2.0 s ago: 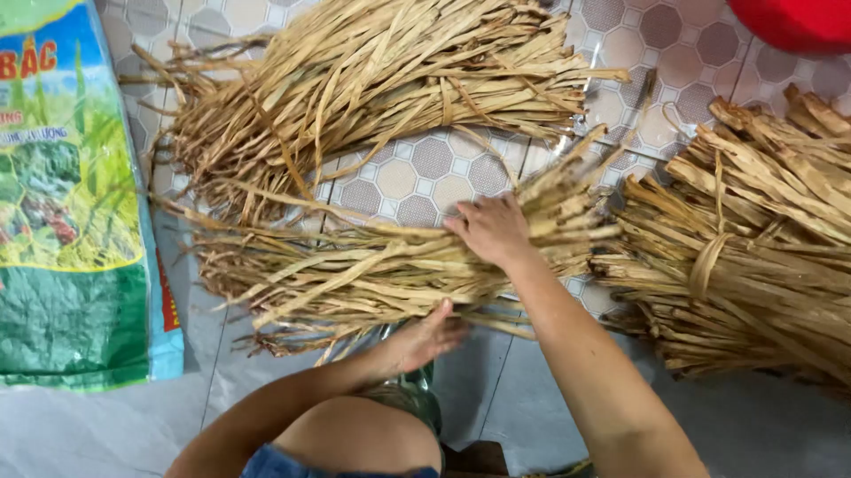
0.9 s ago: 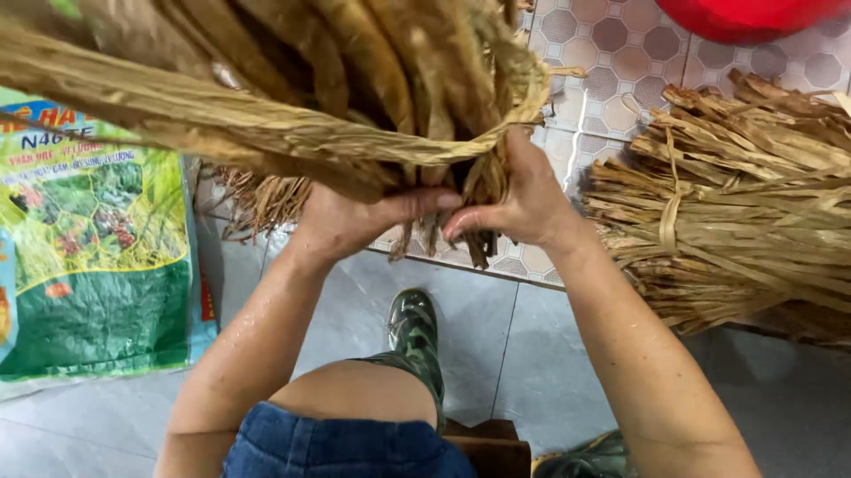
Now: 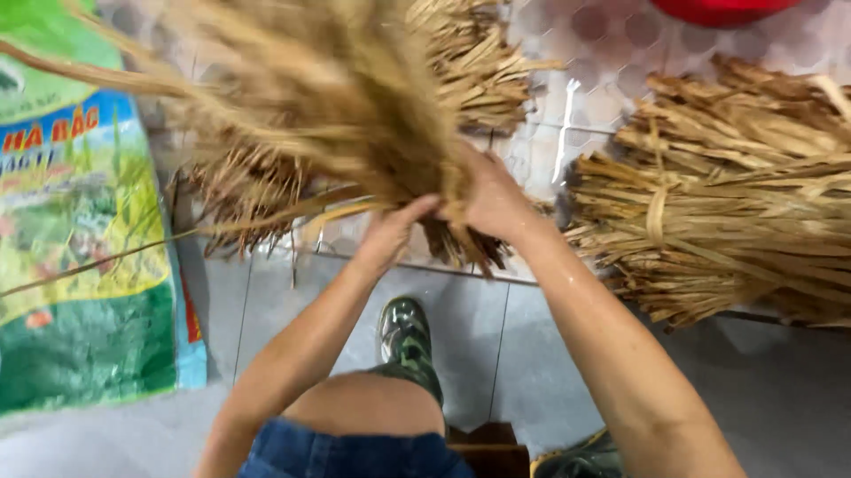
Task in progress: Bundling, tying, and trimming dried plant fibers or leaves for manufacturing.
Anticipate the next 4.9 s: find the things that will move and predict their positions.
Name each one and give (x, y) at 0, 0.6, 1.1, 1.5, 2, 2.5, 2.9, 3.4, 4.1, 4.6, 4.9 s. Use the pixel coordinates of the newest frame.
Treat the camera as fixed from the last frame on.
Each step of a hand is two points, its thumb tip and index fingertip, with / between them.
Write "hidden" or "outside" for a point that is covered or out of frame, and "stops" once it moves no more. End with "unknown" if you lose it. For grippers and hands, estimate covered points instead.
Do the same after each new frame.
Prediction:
bundle of long dried stalks: (372, 113) (369, 269) (370, 269) (373, 275) (373, 275) (373, 275) (375, 278) (378, 272) (381, 264) (372, 279) (365, 280)
single pale dried strip: hidden (393, 303) (302, 295) (398, 275) (349, 237) (470, 253) hidden hidden hidden hidden hidden
left hand: (436, 208)/(435, 195) (453, 304)/(458, 327) (321, 248)/(352, 262) (404, 271)/(386, 259) (268, 209)/(270, 219) (460, 263)/(449, 201) (455, 327)/(473, 233) (457, 305)/(456, 220) (465, 271)/(457, 188) (455, 340)/(475, 250) (433, 287)/(466, 234)
right hand: (436, 218)/(441, 148) (453, 268)/(423, 237) (460, 273)/(451, 242) (442, 302)/(451, 279) (443, 279)/(433, 267) (500, 280)/(504, 303) (566, 207)/(557, 189) (661, 136)/(668, 131) (570, 193)/(562, 185) (571, 238)/(567, 215) (559, 258)/(565, 251)

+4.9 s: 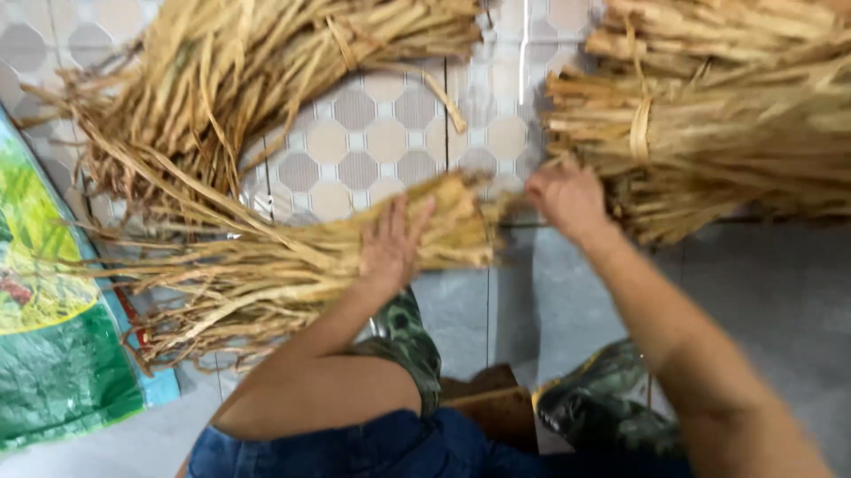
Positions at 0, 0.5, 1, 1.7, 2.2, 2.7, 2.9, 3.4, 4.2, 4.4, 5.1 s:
bundle of long dried stalks: (319, 263) (302, 250) (307, 257) (303, 261) (298, 269) (281, 248) (298, 225) (307, 279) (330, 256) (364, 254) (352, 275)
single thin dried stalk: hidden hidden hidden (505, 172) (522, 169) (538, 166) (491, 170) (453, 211) (467, 203) (471, 164) (478, 188)
left hand: (402, 255)/(427, 194) (399, 254)/(399, 174) (465, 308)/(476, 286) (410, 266)/(396, 182) (412, 267)/(385, 180) (380, 213)/(355, 149) (353, 195)/(317, 132) (410, 231)/(362, 171) (388, 215)/(356, 156) (457, 222)/(470, 187) (435, 186)/(422, 184)
right hand: (531, 205)/(537, 196) (786, 24)/(782, 35) (365, 190)/(357, 185) (559, 170)/(554, 172) (679, 146)/(664, 160) (532, 248)/(522, 246) (500, 242)/(491, 233) (480, 273)/(477, 276) (499, 281)/(492, 284) (499, 283)/(491, 287) (515, 294)/(516, 288)

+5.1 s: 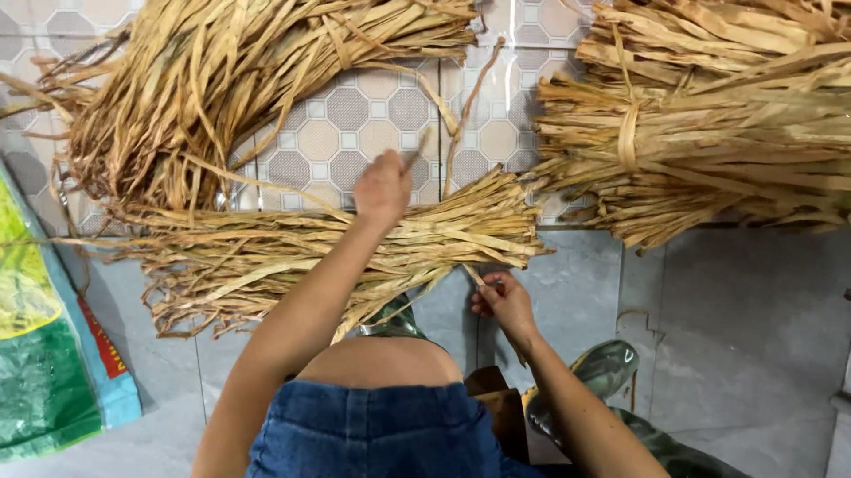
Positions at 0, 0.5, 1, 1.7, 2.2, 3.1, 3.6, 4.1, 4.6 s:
bundle of long dried stalks: (339, 255) (339, 255) (339, 255) (339, 255) (301, 265) (305, 261) (316, 262) (318, 264) (314, 273)
single thin dried stalk: (448, 186) (446, 164) (456, 183) (462, 228) (443, 226) (458, 244) (447, 244) (445, 244) (448, 254)
left hand: (409, 182)/(396, 181) (451, 162)/(439, 158) (450, 188)/(444, 176) (466, 243)/(459, 217) (448, 228)/(448, 224) (452, 233)/(458, 227) (444, 234)/(448, 219) (446, 236)/(432, 234) (446, 227)/(433, 232)
right hand: (483, 285)/(484, 280) (487, 292)/(472, 285) (456, 251)/(453, 242) (455, 206)/(448, 203) (465, 199)/(453, 188) (468, 242)/(477, 263) (482, 232)/(496, 232) (453, 198)/(464, 195) (454, 247)/(460, 243)

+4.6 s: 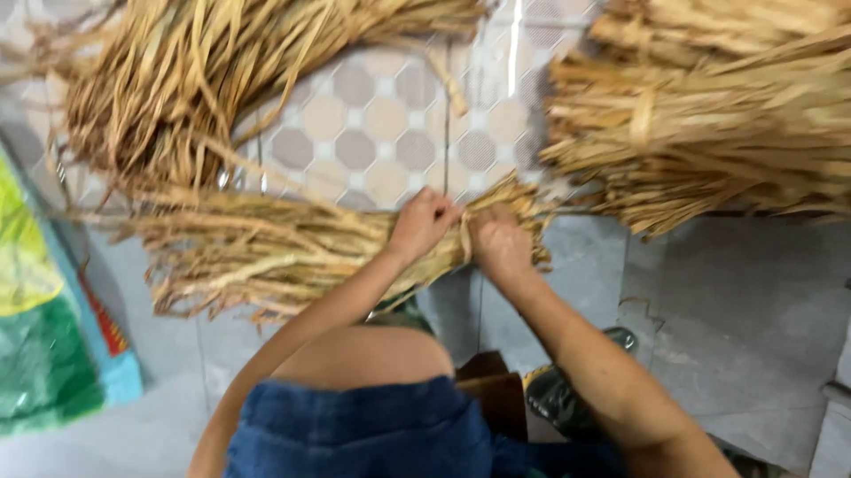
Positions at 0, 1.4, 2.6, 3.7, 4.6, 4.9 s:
bundle of long dried stalks: (332, 250) (342, 241) hidden (777, 122) (684, 139) (684, 139)
single thin dried stalk: (465, 234) (478, 226) hidden (642, 155) (603, 158) (603, 158)
bundle of flat dried stalks: (193, 40) (193, 40) (193, 40) (193, 40) outside (365, 142)
left hand: (464, 207)/(450, 211) (453, 219)/(444, 215) outside (386, 57)/outside (245, 11)/outside (335, 191)/(324, 130)
right hand: (472, 227)/(478, 223) (488, 235)/(497, 199) (690, 170)/(705, 139) (676, 171)/(657, 187) (487, 229)/(482, 227) (451, 205)/(449, 187)

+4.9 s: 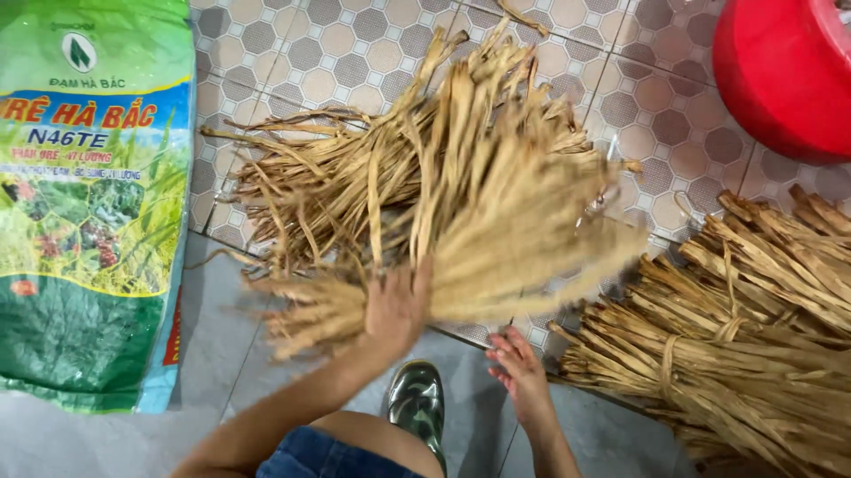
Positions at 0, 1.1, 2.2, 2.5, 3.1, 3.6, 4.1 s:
bundle of flat dried stalks: (452, 272) (446, 351) (448, 345) (436, 338) (420, 358) (404, 343) (385, 351)
small handful of dried stalks: (425, 139) (425, 139) (460, 223) (441, 293) hidden hidden hidden
left hand: (410, 302)/(423, 252) (505, 360)/(500, 292) (427, 243)/(424, 246) (424, 340)/(433, 287) (488, 365)/(481, 312) (449, 379)/(456, 423) (436, 363)/(461, 375)
right hand: (504, 352)/(508, 332) (482, 376)/(490, 357) (480, 372)/(481, 368) (481, 379)/(480, 369) (454, 406)/(457, 376) (472, 347)/(475, 349) (434, 331)/(437, 314)

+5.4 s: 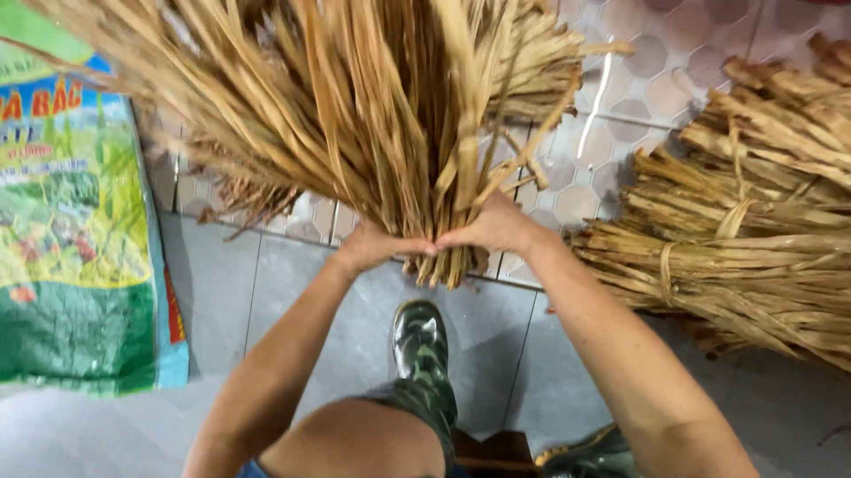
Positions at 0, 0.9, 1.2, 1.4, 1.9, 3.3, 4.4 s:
bundle of flat dried stalks: (379, 119) (299, 247) (370, 277) (362, 275) (370, 262) (344, 284) (328, 295)
left hand: (433, 261)/(420, 207) (387, 290)/(403, 252) (456, 300)/(467, 326) (437, 328)/(441, 330) (459, 265)/(457, 181) (429, 285)/(415, 200) (431, 298)/(401, 226)
right hand: (441, 251)/(442, 192) (398, 288)/(371, 215) (445, 262)/(429, 235) (442, 290)/(409, 240) (451, 261)/(448, 256) (482, 194)/(478, 184) (456, 176)/(473, 191)

